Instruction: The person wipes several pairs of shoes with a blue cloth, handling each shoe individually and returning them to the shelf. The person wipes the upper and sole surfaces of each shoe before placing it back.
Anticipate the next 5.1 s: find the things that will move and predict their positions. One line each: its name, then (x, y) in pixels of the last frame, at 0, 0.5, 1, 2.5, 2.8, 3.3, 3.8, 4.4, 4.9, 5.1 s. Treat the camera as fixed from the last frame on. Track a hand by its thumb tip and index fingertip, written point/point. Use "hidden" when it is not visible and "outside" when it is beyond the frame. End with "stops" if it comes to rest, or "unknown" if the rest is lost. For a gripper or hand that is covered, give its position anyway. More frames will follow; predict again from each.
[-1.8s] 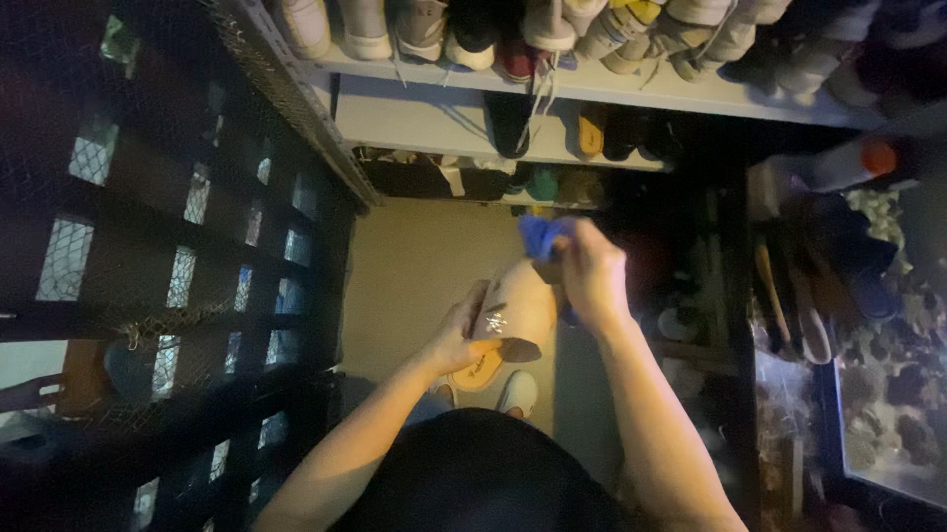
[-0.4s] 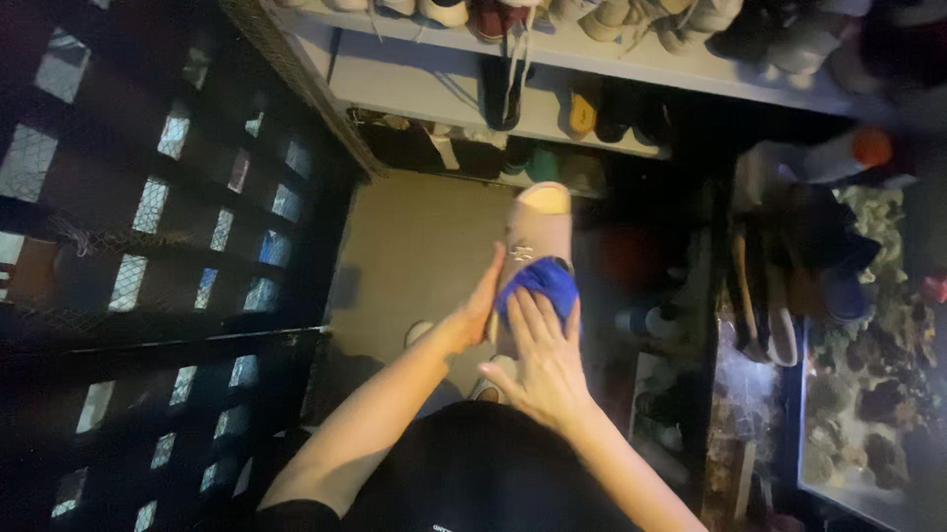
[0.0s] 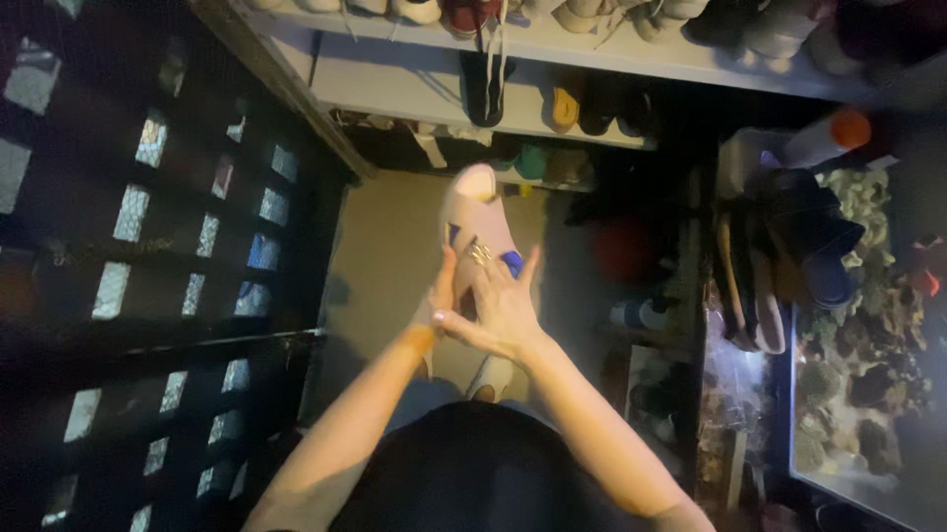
blue cloth: (511, 262) (518, 262) (479, 286) (648, 220) (570, 345) (526, 327) (509, 340) (516, 332) (520, 317) (533, 311)
beige slide sandal with metal ornament: (478, 236) (483, 245) (462, 237) (515, 244) (501, 211) (510, 136) hidden hidden hidden hidden
left hand: (446, 259)/(490, 259) (449, 253)/(488, 259) (417, 234)/(477, 239) (501, 262)/(516, 268) (498, 227)/(504, 226) (504, 144)/(501, 135) (512, 78)/(504, 73) (503, 72)/(495, 72) (507, 81)/(498, 84) (507, 121)/(481, 99)
right hand: (435, 322)/(473, 262) (444, 314)/(498, 286) (458, 379)/(469, 292) (624, 295)/(625, 253) (601, 335)/(594, 313) (539, 325)/(549, 314) (505, 348)/(519, 345) (507, 339)/(519, 335) (514, 327)/(525, 322) (527, 319)/(536, 316)

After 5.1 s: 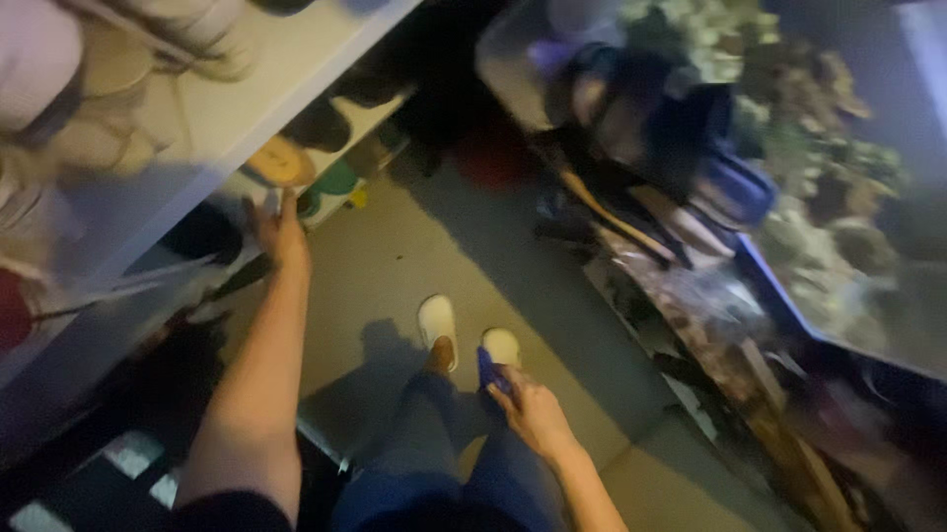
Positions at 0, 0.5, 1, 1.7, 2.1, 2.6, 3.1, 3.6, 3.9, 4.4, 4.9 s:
blue cloth: (490, 371) (642, 313) (648, 278) (583, 383) (578, 386) (445, 394) (447, 304) outside (357, 531) outside outside
black two-strap sandal with tan sole: (666, 126) (666, 126) (647, 165) (520, 301) (455, 324) (473, 394) (443, 411) (349, 414) (337, 416) (303, 468) (253, 510)
left hand: (289, 189)/(244, 189) (405, 277)/(382, 263) (501, 275)/(502, 259) (533, 301)/(495, 292) (453, 352)/(440, 331) (470, 405)/(439, 375) (437, 448)/(401, 409) (371, 445)/(312, 407) (325, 480)/(299, 401) (238, 468)/(318, 443) (170, 522)/(238, 487)
right hand: (491, 389)/(497, 368) (668, 268)/(710, 261) (663, 249)/(727, 198) (565, 380)/(590, 325) (580, 372)/(559, 349) (459, 451)/(411, 428) (423, 272)/(433, 266) outside outside outside outside

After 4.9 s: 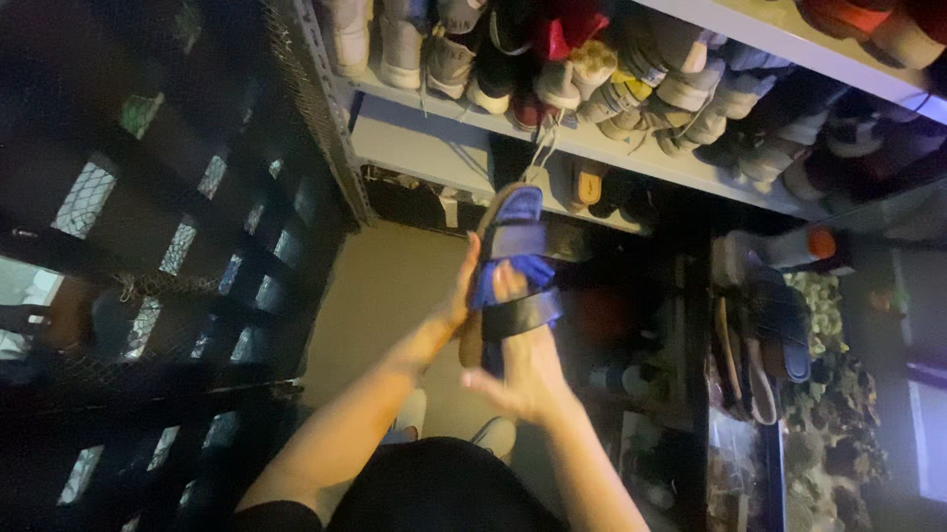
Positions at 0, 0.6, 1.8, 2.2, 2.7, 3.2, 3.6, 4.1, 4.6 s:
blue cloth: (511, 278) (509, 284) (496, 347) (491, 323) (542, 291) (526, 218) (536, 267) (605, 270) (556, 369)
black two-strap sandal with tan sole: (513, 273) (505, 267) hidden (477, 247) (502, 267) (496, 318) (511, 355) (563, 306) (552, 302)
left hand: (470, 239)/(531, 257) (458, 226)/(515, 240) (488, 268)/(521, 275) (465, 229)/(473, 217) (483, 253)/(502, 252) (494, 289)/(514, 277) (512, 301)/(548, 325) (545, 361)/(522, 311) (535, 325)/(511, 316)
right hand: (463, 375)/(502, 278) (451, 349)/(491, 287) (468, 252)/(501, 202) (475, 364)/(459, 318) (527, 327)/(542, 296) (511, 257)/(529, 218) (549, 258)/(547, 257) (656, 230)/(601, 222) (584, 338)/(548, 340)

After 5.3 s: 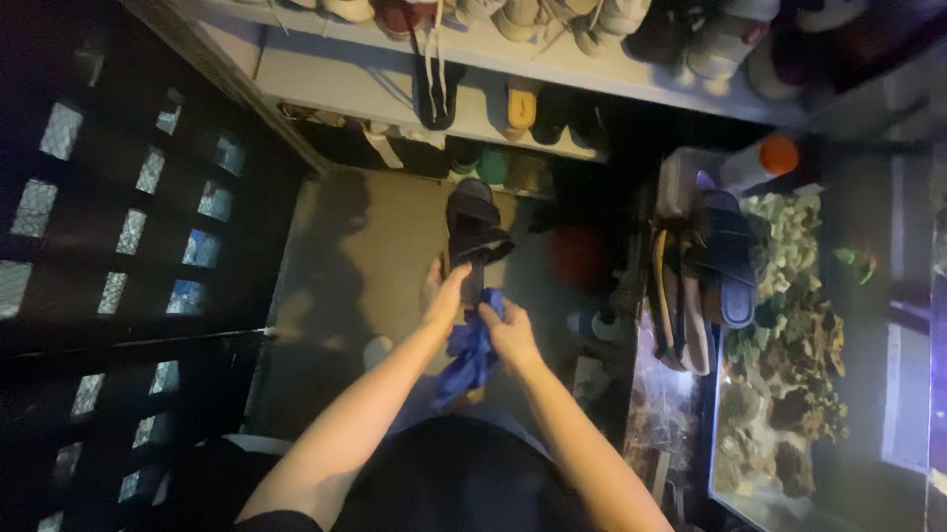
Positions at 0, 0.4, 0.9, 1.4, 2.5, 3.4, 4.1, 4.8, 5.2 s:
blue cloth: (469, 355) (511, 349) (514, 383) (494, 365) (454, 363) (536, 348) (647, 367) (592, 385) (549, 347)
black two-strap sandal with tan sole: (473, 241) (474, 225) (498, 176) (508, 145) (446, 133) (460, 133) stops
black two-strap sandal with tan sole: (724, 257) (724, 257) (724, 257) (724, 257) (724, 257) (724, 257) (707, 268) (617, 304) (496, 277)
left hand: (467, 265)/(439, 252) (464, 250)/(448, 250) (478, 206)/(473, 207) (496, 143)/(494, 142) (440, 134)/(434, 110) (458, 228)/(449, 195) (550, 343)/(551, 315) (609, 340)/(606, 339) (483, 294)/(484, 292)
right hand: (480, 307)/(476, 303) (537, 319)/(520, 316) (546, 364)/(529, 359) (519, 355)/(506, 350) (456, 369)/(464, 360) (550, 342)/(570, 351) (658, 337)/(711, 351) (572, 386)/(625, 362) (556, 350)/(559, 334)

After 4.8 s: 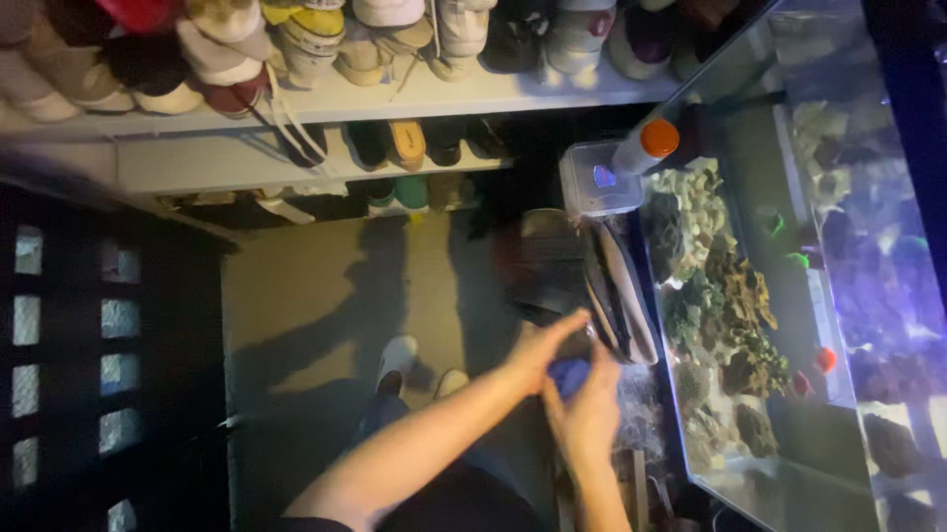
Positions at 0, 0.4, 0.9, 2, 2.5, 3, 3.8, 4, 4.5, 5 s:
blue cloth: (570, 377) (515, 345) (389, 300) (309, 299) (405, 346) (264, 370) (243, 321) (238, 330) (230, 340) (243, 414)
black two-strap sandal with tan sole: (550, 281) (433, 276) (394, 266) (255, 315) (271, 278) (282, 257) (232, 259) (223, 256) (237, 223) (287, 255)
left hand: (578, 321)/(578, 320) (431, 303)/(436, 301) (382, 286)/(419, 290) (240, 342)/(271, 343) (272, 328)/(284, 311) (252, 309)/(282, 288) (194, 291)/(261, 273) (196, 280)/(259, 270) (206, 254)/(238, 238) (260, 305)/(297, 288)
right hand: (548, 383)/(600, 342) (523, 346)/(523, 327) (383, 337)/(382, 292) (328, 256)/(334, 228) (444, 305)/(422, 295) (253, 389)/(253, 360) (236, 279)/(241, 267) (235, 293)/(245, 275) (226, 358)/(229, 326) (217, 312)/(201, 261)

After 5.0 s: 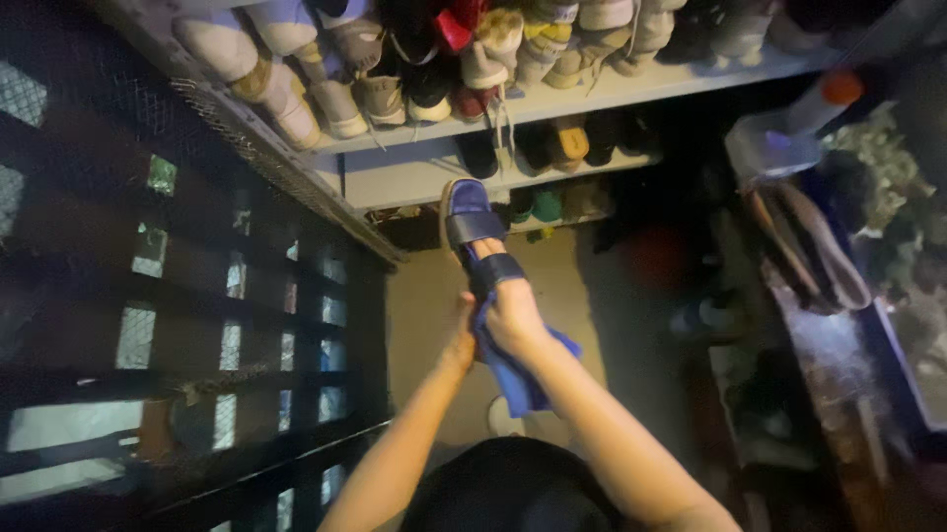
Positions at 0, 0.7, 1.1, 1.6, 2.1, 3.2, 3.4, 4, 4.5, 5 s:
blue cloth: (521, 369) (569, 352) (536, 319) (521, 272) (628, 301) (548, 217) (581, 171) (590, 268) (602, 191) (627, 204)
black two-strap sandal with tan sole: (481, 254) (508, 253) (501, 262) (502, 265) (500, 266) (554, 309) (564, 289) (545, 286) (577, 268) (518, 236)
left hand: (469, 297)/(484, 285) (493, 293)/(500, 274) (495, 297)/(505, 277) (505, 291)/(522, 275) (491, 281)/(498, 266) (550, 303)/(550, 294) (567, 300)/(566, 286) (555, 288)/(526, 268) (596, 290)/(541, 250) (497, 262)/(526, 255)
right hand: (486, 285)/(479, 241) (524, 308)/(505, 248) (559, 335)/(532, 300) (562, 316)/(535, 292) (634, 254)/(628, 247) (547, 228)/(546, 202) (583, 163)/(567, 169) (576, 261)/(566, 250) (602, 180)/(575, 190) (623, 230)/(629, 185)

